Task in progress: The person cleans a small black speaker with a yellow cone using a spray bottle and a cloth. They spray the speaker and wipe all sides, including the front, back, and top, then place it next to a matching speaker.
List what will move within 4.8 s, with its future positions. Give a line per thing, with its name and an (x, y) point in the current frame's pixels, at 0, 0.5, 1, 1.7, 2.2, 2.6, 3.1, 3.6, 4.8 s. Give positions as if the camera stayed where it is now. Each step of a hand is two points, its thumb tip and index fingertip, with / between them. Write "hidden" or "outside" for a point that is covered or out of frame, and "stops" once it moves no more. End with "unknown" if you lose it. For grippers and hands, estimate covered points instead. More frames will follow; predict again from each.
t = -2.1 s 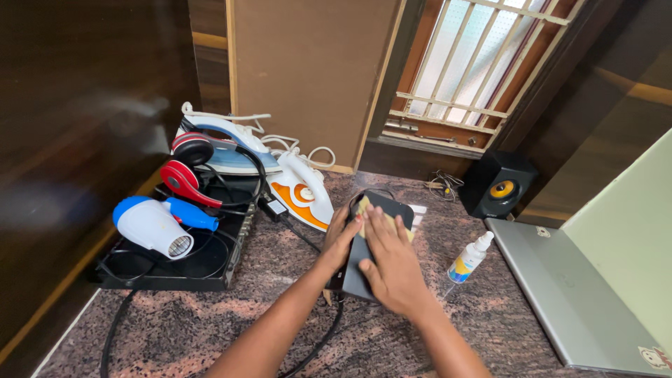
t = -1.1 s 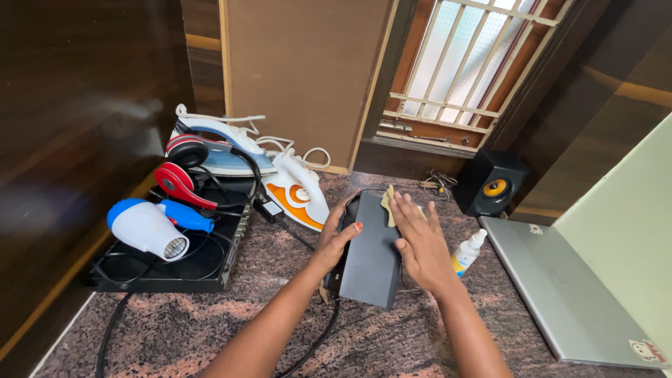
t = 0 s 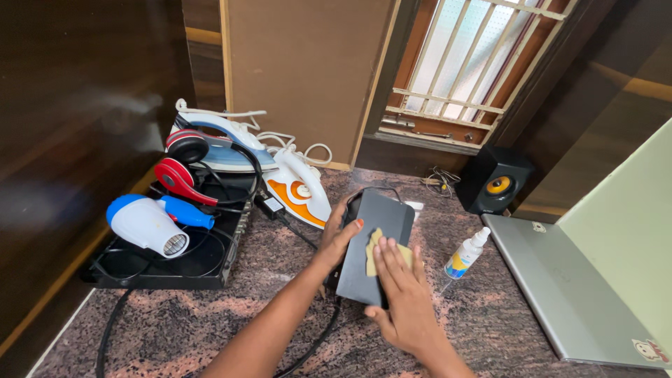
small black speaker with yellow cone: (373, 244) (364, 250) (366, 253) (370, 235) (365, 245) (369, 236) (368, 246) (368, 241) (351, 231)
yellow cleaning cloth: (382, 253) (386, 209) (379, 232) (368, 265) (385, 204) (374, 246) (393, 207) (387, 254) (431, 287)
left hand: (361, 223)/(359, 191) (357, 226)/(360, 190) (357, 226)/(359, 191) (352, 216)/(351, 194) (352, 222)/(354, 192) (352, 219)/(352, 191) (356, 226)/(357, 190) (352, 221)/(352, 190) (325, 216)/(318, 171)
right hand: (364, 306)/(379, 245) (357, 254)/(381, 202) (360, 281)/(374, 225) (352, 323)/(352, 260) (369, 242)/(379, 196) (370, 295)/(368, 240) (386, 242)/(388, 200) (385, 272)/(374, 253) (381, 278)/(399, 231)

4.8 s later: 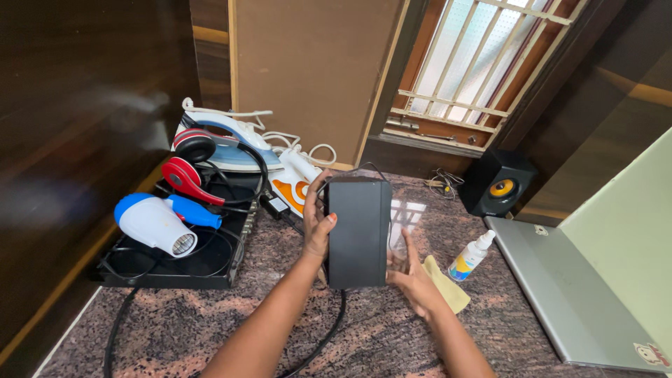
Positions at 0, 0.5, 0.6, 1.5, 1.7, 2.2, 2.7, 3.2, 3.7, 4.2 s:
small black speaker with yellow cone: (357, 232) (330, 211) (324, 208) (336, 219) (359, 231) (392, 245) (399, 259) stops
bundled speaker cable with yellow plug: (320, 276) (306, 270) (302, 264) (393, 228) (413, 225) (446, 206) (476, 193) (468, 178) (510, 179) (492, 189)
left hand: (333, 217)/(326, 171) (309, 203)/(287, 158) (305, 201)/(279, 157) (316, 209)/(293, 165) (348, 226)/(323, 175) (390, 255)/(359, 198) (366, 226)/(353, 178) (410, 194)/(420, 157) (467, 219)/(463, 207) (441, 184)/(443, 141)
right hand: (387, 279)/(405, 232) (327, 278)/(333, 250) (311, 277)/(327, 238) (409, 232)/(400, 227) (424, 225)/(417, 218) (458, 213)/(452, 203) (488, 200)/(480, 189) (480, 172)/(471, 158) (521, 179)/(511, 170) (491, 190)/(486, 182)

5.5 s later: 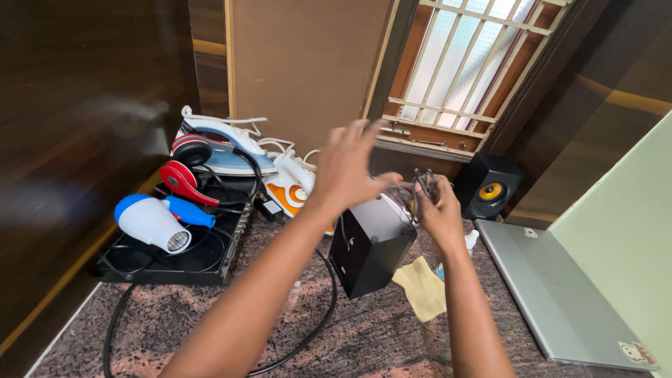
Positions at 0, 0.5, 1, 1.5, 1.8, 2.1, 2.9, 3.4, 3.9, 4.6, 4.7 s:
small black speaker with yellow cone: (372, 246) (372, 246) (372, 246) (372, 246) (372, 246) (363, 253) (364, 251) (363, 244) (360, 241) (361, 230) (365, 227)
bundled speaker cable with yellow plug: (416, 193) (403, 192) (392, 201) (395, 186) (382, 182) (382, 211) (389, 211) (389, 204) (389, 197) (379, 193) (381, 190)
left hand: (397, 183)/(380, 122) (373, 170)/(369, 164) (393, 163)/(402, 159) (412, 204)/(373, 167) (386, 185)/(378, 187) (370, 196)/(361, 188) (404, 262)/(377, 193) (383, 243)/(386, 196) (384, 240)/(378, 195) (375, 229)/(371, 174) (377, 225)/(370, 175)
right hand: (416, 184)/(419, 184) (409, 182)/(410, 180) (386, 211)/(387, 174) (388, 195)/(400, 176) (376, 217)/(387, 167) (392, 206)/(391, 180) (406, 212)/(410, 228) (413, 215)/(408, 208) (393, 209)/(404, 175) (387, 210)/(387, 184) (388, 207)/(392, 182)

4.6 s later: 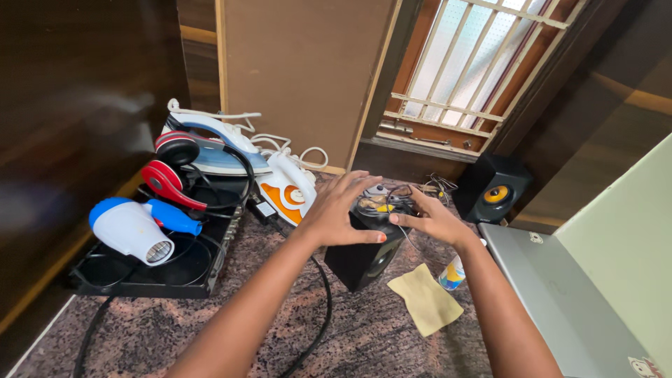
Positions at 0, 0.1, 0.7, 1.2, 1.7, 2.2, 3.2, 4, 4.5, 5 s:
small black speaker with yellow cone: (368, 247) (371, 245) (394, 224) (414, 206) (425, 198) (428, 195) (442, 197) (442, 198) (446, 199) (449, 197)
bundled speaker cable with yellow plug: (383, 200) (385, 197) (405, 189) (427, 170) (427, 170) (427, 170) (445, 161) (455, 161) hidden hidden
left hand: (379, 240)/(376, 181) (381, 236)/(376, 181) (396, 235)/(392, 176) (417, 218)/(411, 165) (421, 216)/(397, 161) (418, 217)/(398, 171) (423, 218)/(410, 176) (425, 219)/(415, 177) (428, 220)/(417, 178) (429, 226)/(417, 186)
right hand: (393, 220)/(392, 190) (393, 216)/(398, 188) (411, 201)/(421, 189) (459, 196)/(447, 187) (429, 222)/(438, 226) (445, 198)/(455, 171) (456, 176)/(474, 177) (463, 168)/(472, 163) (475, 212)/(477, 217) (451, 218)/(463, 226)

